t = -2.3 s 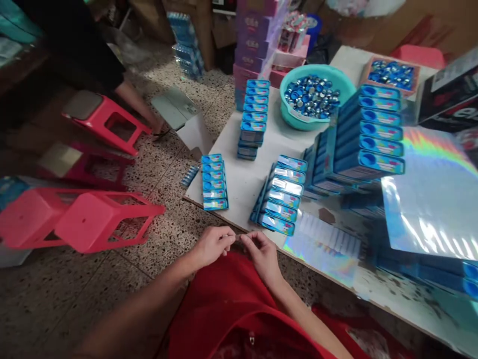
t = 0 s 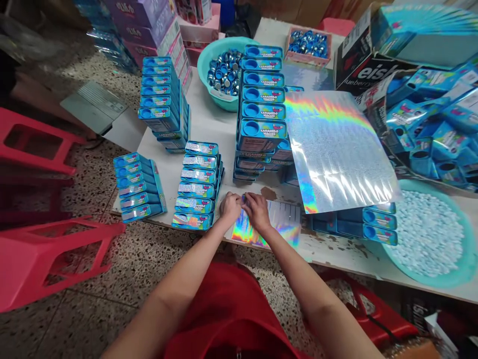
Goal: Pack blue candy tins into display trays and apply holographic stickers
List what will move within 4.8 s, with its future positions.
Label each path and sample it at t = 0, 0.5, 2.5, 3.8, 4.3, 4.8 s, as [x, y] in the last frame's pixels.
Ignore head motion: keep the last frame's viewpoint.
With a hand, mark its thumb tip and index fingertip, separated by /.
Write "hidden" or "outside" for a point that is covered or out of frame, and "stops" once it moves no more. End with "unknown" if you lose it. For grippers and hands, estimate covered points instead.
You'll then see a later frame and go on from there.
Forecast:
small holographic sticker sheet with white backing: [267, 223] [267, 223] [267, 223] [269, 234] [278, 269] [263, 306]
holographic sticker strip: [243, 200] [244, 203] [118, 184] hidden hidden hidden
right hand: [245, 204]/[244, 194] [248, 202]/[247, 205] [129, 189]/[134, 178] [296, 246]/[299, 240] [318, 303]/[319, 281] [253, 294]/[251, 288]

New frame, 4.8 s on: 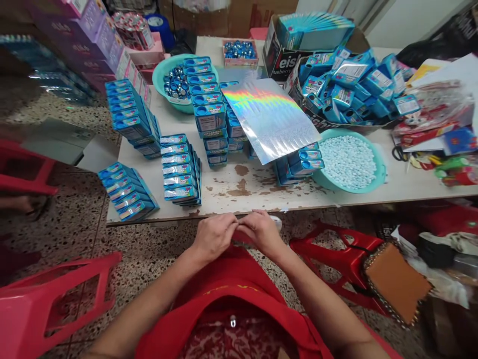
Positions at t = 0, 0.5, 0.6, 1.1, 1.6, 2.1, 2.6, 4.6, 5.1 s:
small holographic sticker sheet with white backing: [246, 231] [246, 220] [246, 215] [235, 196] stops
holographic sticker strip: hidden hidden hidden hidden hidden [259, 181] [247, 181] [112, 175] hidden
left hand: [234, 221]/[233, 228] [220, 201]/[221, 204] [221, 194]/[222, 197] [253, 175]/[251, 178] [251, 174]/[251, 177] [251, 173]/[251, 175] [244, 179]/[242, 182] [199, 233]/[201, 241] [241, 169]/[244, 170]
right hand: [238, 227]/[237, 225] [270, 202]/[271, 205] [271, 196]/[271, 198] [260, 177]/[255, 175] [259, 185]/[256, 178] [262, 179]/[262, 182] [251, 178]/[253, 180] [225, 205]/[223, 205] [250, 181]/[258, 173]

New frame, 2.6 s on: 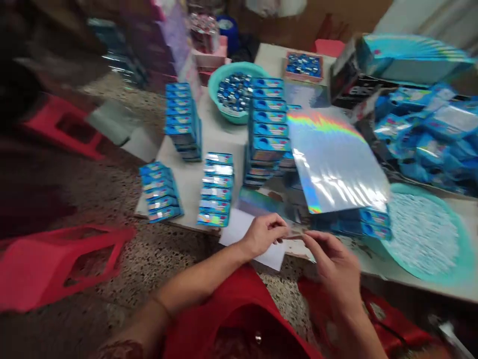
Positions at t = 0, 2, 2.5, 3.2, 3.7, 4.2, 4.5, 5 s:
holographic sticker strip: [294, 236] [151, 176] hidden hidden hidden hidden hidden hidden
holographic sticker strip: hidden hidden hidden [284, 212] [299, 221] [256, 249] [158, 235] [130, 192]
left hand: [291, 232]/[285, 232] [219, 263]/[219, 272] [275, 198]/[278, 199] [277, 201]/[281, 202] [282, 203]/[286, 200] [232, 243]/[235, 233] [141, 242]/[183, 219] [127, 195]/[131, 197]
right hand: [301, 236]/[300, 234] [253, 241]/[250, 239] [281, 212]/[292, 205] [285, 214]/[286, 208] [302, 223]/[303, 228] [261, 254]/[267, 259] [160, 249]/[179, 250] [135, 189]/[141, 192]

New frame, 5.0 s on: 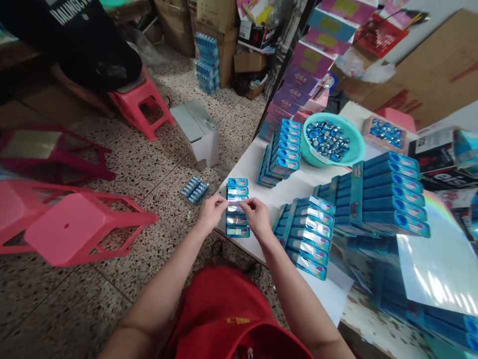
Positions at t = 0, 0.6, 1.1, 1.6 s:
holographic sticker strip: [235, 202] [233, 181] [237, 180] [237, 180]
left hand: [228, 203]/[227, 205] [227, 182]/[226, 180] unknown
right hand: [241, 201]/[243, 205] [240, 181]/[242, 180] [243, 183]/[248, 178] [347, 238]/[322, 226]

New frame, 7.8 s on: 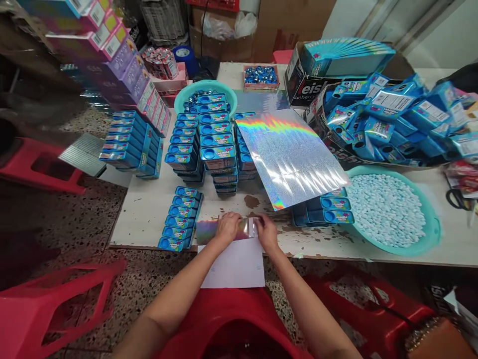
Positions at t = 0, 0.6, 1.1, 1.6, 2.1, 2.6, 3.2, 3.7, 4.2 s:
holographic sticker strip: [249, 228] [249, 228] [249, 228] [252, 224] [249, 219] [222, 221] [160, 192] [147, 191] [147, 191]
left hand: [241, 219]/[242, 219] [242, 215]/[243, 218] [243, 213]/[243, 216] [242, 206]/[244, 204] [240, 221]/[243, 211] [228, 222]/[230, 224] [171, 189]/[174, 193] [174, 190]/[177, 187] unknown
right hand: [253, 217]/[252, 215] [246, 226]/[246, 215] [247, 224]/[245, 216] [253, 226]/[253, 228] [255, 221]/[259, 224] [235, 225]/[242, 226] [185, 191]/[187, 194] [190, 190]/[201, 188] [176, 205]/[184, 197]

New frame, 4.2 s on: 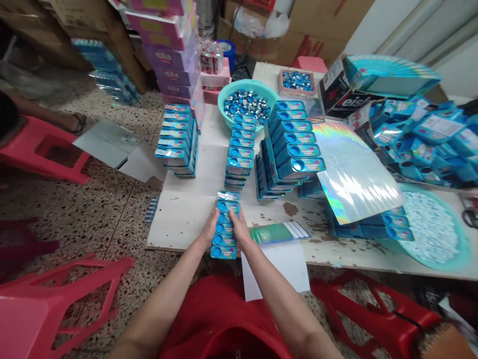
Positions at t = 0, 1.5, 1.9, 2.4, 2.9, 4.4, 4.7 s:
display tray of blue candy tins: [226, 226] [214, 220] stops
holographic sticker strip: hidden [289, 225] [277, 222] [213, 201] [217, 199] [210, 200] [210, 200]
right hand: [230, 208]/[231, 200] [301, 228]/[299, 229] [287, 229]/[287, 228] [215, 202]/[216, 202] [214, 199]/[224, 195] [288, 217]/[285, 212] [278, 220]/[274, 212]

